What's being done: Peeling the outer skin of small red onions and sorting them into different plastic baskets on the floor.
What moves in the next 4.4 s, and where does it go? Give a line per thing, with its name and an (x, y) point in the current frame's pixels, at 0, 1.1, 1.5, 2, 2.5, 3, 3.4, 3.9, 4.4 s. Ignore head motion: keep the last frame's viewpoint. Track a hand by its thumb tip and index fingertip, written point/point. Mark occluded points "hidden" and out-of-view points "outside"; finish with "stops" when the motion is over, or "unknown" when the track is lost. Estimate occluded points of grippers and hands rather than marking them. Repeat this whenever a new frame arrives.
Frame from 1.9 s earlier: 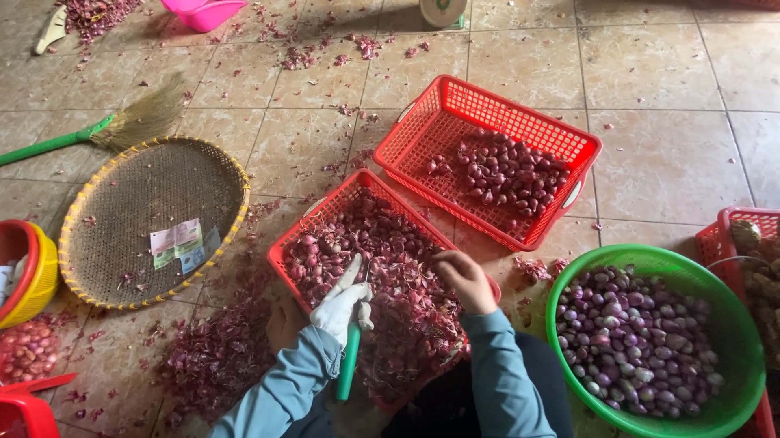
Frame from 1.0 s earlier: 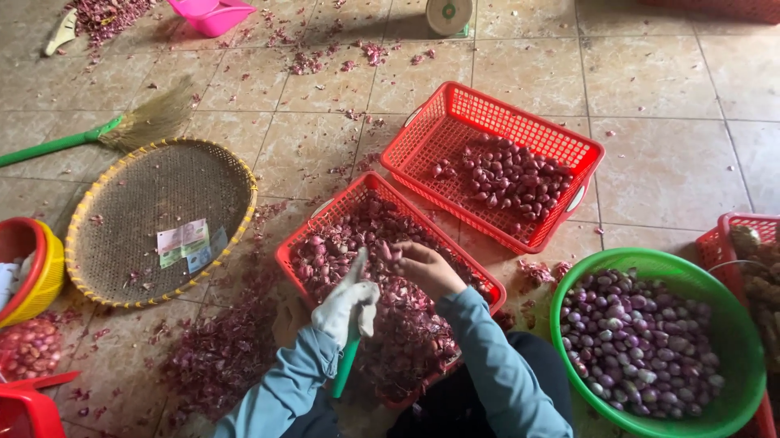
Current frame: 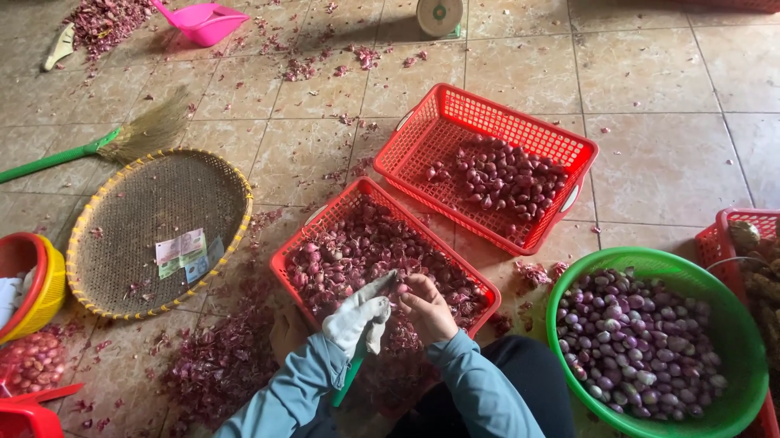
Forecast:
left hand: (385, 303)/(391, 273) (364, 288)/(377, 273) (390, 308)/(390, 281) (391, 302)/(392, 283) (387, 314)/(383, 272) (380, 295)/(384, 282) (381, 306)/(393, 282) (391, 316)/(397, 282) (391, 315)/(399, 282)

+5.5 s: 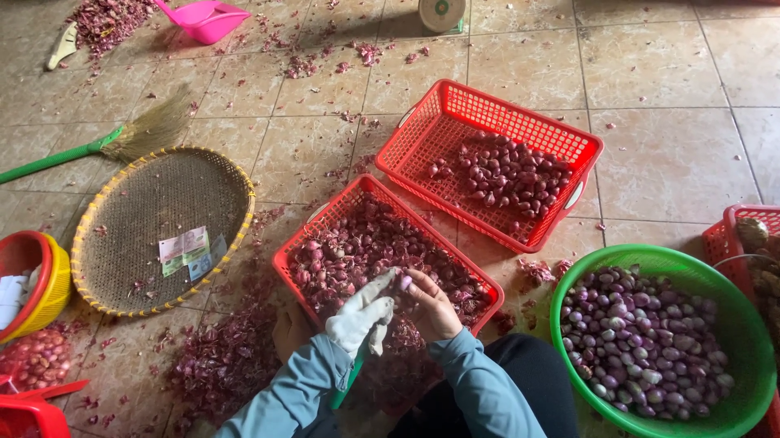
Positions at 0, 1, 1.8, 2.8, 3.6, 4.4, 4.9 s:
small red onion: (405, 282) (429, 283) hidden hidden hidden hidden hidden
left hand: (391, 301)/(392, 273) (382, 293)/(372, 269) (380, 298)/(380, 267) (398, 318)/(397, 280) (374, 295)/(374, 268) (390, 309)/(391, 274) (366, 295)/(363, 272)
right hand: (410, 287)/(408, 271) (438, 274)/(428, 254) (472, 250)/(477, 228) (409, 287)/(411, 281) (413, 283)/(406, 276) (398, 296)/(404, 288) (407, 287)/(412, 281)

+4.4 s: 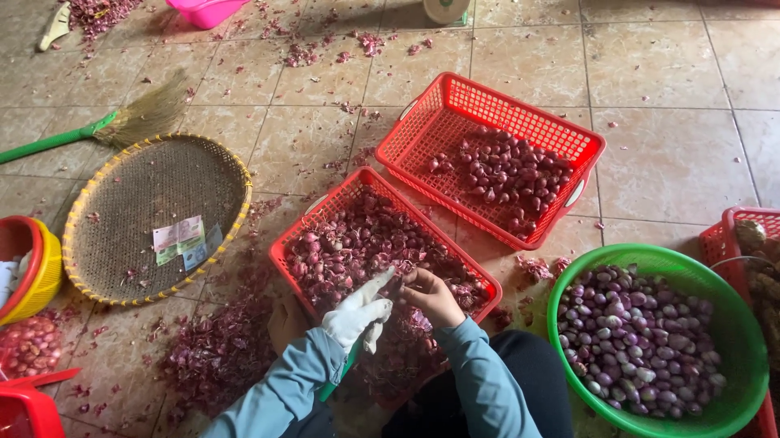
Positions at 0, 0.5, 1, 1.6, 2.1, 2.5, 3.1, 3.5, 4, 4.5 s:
small red onion: (406, 277) (402, 282) (399, 287) (396, 286) (392, 285) (400, 279) (395, 290) (402, 289) (394, 290) (467, 269)
left hand: (389, 305)/(390, 269) (364, 290)/(362, 267) (390, 306)/(389, 279) (383, 302)/(394, 285) (375, 292)/(371, 262) (392, 314)/(394, 276) (387, 304)/(391, 284) (391, 307)/(395, 288) (388, 298)/(386, 275) (382, 298)/(380, 273)
right hand: (397, 291)/(403, 283) (406, 283)/(411, 277) (396, 286)/(400, 279) (399, 287)/(401, 276) (397, 290)/(396, 275) (400, 284)/(401, 269) (390, 297)/(396, 287) (401, 286)/(402, 279) (394, 289)/(392, 278) (466, 269)/(461, 255)

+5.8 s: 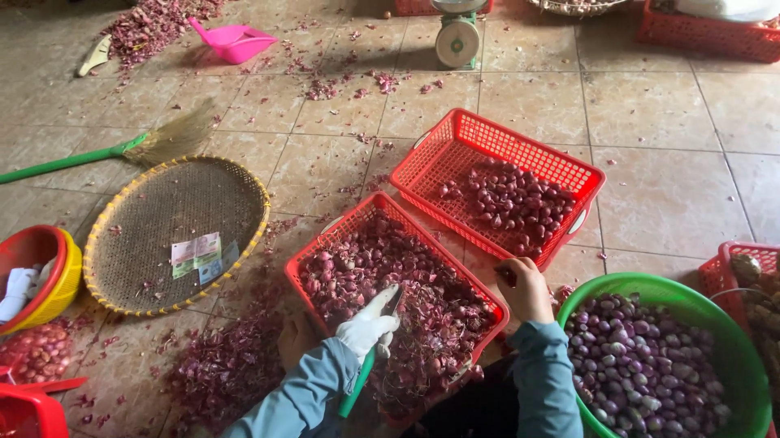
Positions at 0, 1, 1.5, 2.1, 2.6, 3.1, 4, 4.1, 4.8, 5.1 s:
green-handled knife: (370, 352) (390, 343) (387, 348) (383, 354) (383, 346) (383, 344) (381, 347) (381, 347) (382, 349) (369, 340)
small red onion: (506, 275) (428, 287) (429, 304) (424, 301) (422, 299) (426, 301) (422, 300) (422, 300) (422, 301) (420, 305)
left hand: (393, 323)/(396, 287) (427, 310)/(427, 272) (428, 323)/(429, 294) (417, 321)/(424, 290) (414, 315)/(419, 290) (416, 321)/(422, 294) (418, 320)/(419, 294) (419, 325)/(421, 295) (421, 324)/(424, 295) (396, 296)/(395, 274)
right hand: (499, 278)/(498, 267) (433, 294)/(431, 283) (429, 300)/(428, 295) (430, 300)/(427, 295) (429, 302)/(423, 289) (430, 299)/(423, 291) (424, 298)/(423, 289) (425, 297)/(423, 290) (424, 298)/(424, 292) (421, 302)/(420, 295)

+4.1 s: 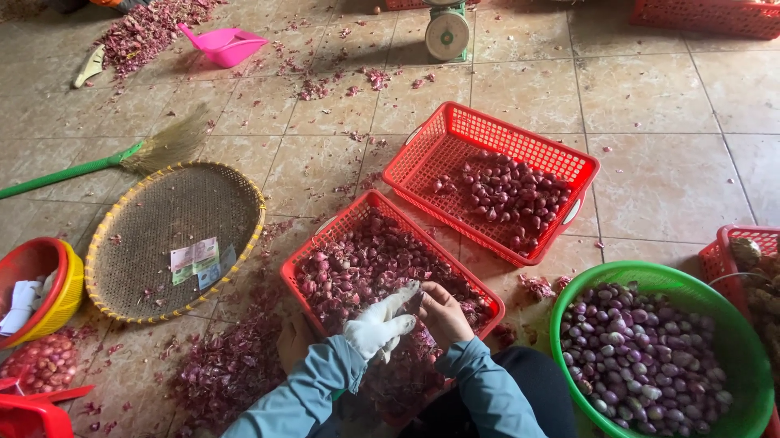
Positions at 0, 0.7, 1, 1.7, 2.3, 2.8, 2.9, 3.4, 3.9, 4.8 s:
left hand: (413, 321)/(415, 291) (414, 320)/(417, 291) (389, 293)/(388, 271) (398, 308)/(401, 283) (403, 326)/(416, 293) (411, 330)/(416, 298) (413, 329)/(418, 297) (406, 320)/(411, 296) (396, 309)/(399, 280) (405, 327)/(409, 289)
right hand: (419, 293)/(417, 286) (419, 294)/(419, 288) (415, 298)/(415, 291) (403, 312)/(411, 299) (427, 298)/(426, 292) stops

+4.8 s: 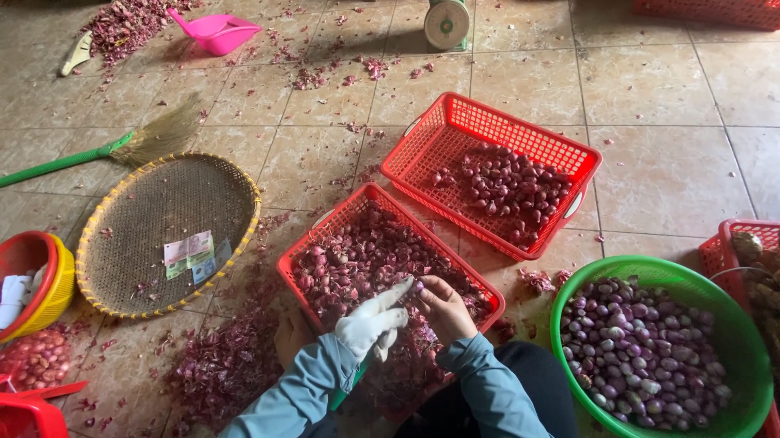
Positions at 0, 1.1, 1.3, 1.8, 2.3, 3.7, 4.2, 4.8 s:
green-handled knife: (369, 348) (356, 329) (354, 326) (354, 329) (370, 349) (365, 350) (373, 350) (375, 347)
left hand: (402, 319)/(406, 281) (367, 279)/(358, 259) (361, 277)/(349, 258) (361, 281)/(357, 252) (392, 302)/(399, 273) (395, 302)/(394, 275) (405, 311)/(406, 280) (403, 304)/(406, 276)
right hand: (420, 290)/(421, 278) (413, 259)/(407, 249) (392, 246)/(383, 246) (390, 255)/(388, 243) (431, 293)/(424, 279) (416, 294)/(419, 270) (418, 294)/(414, 279) (423, 296)/(417, 282)

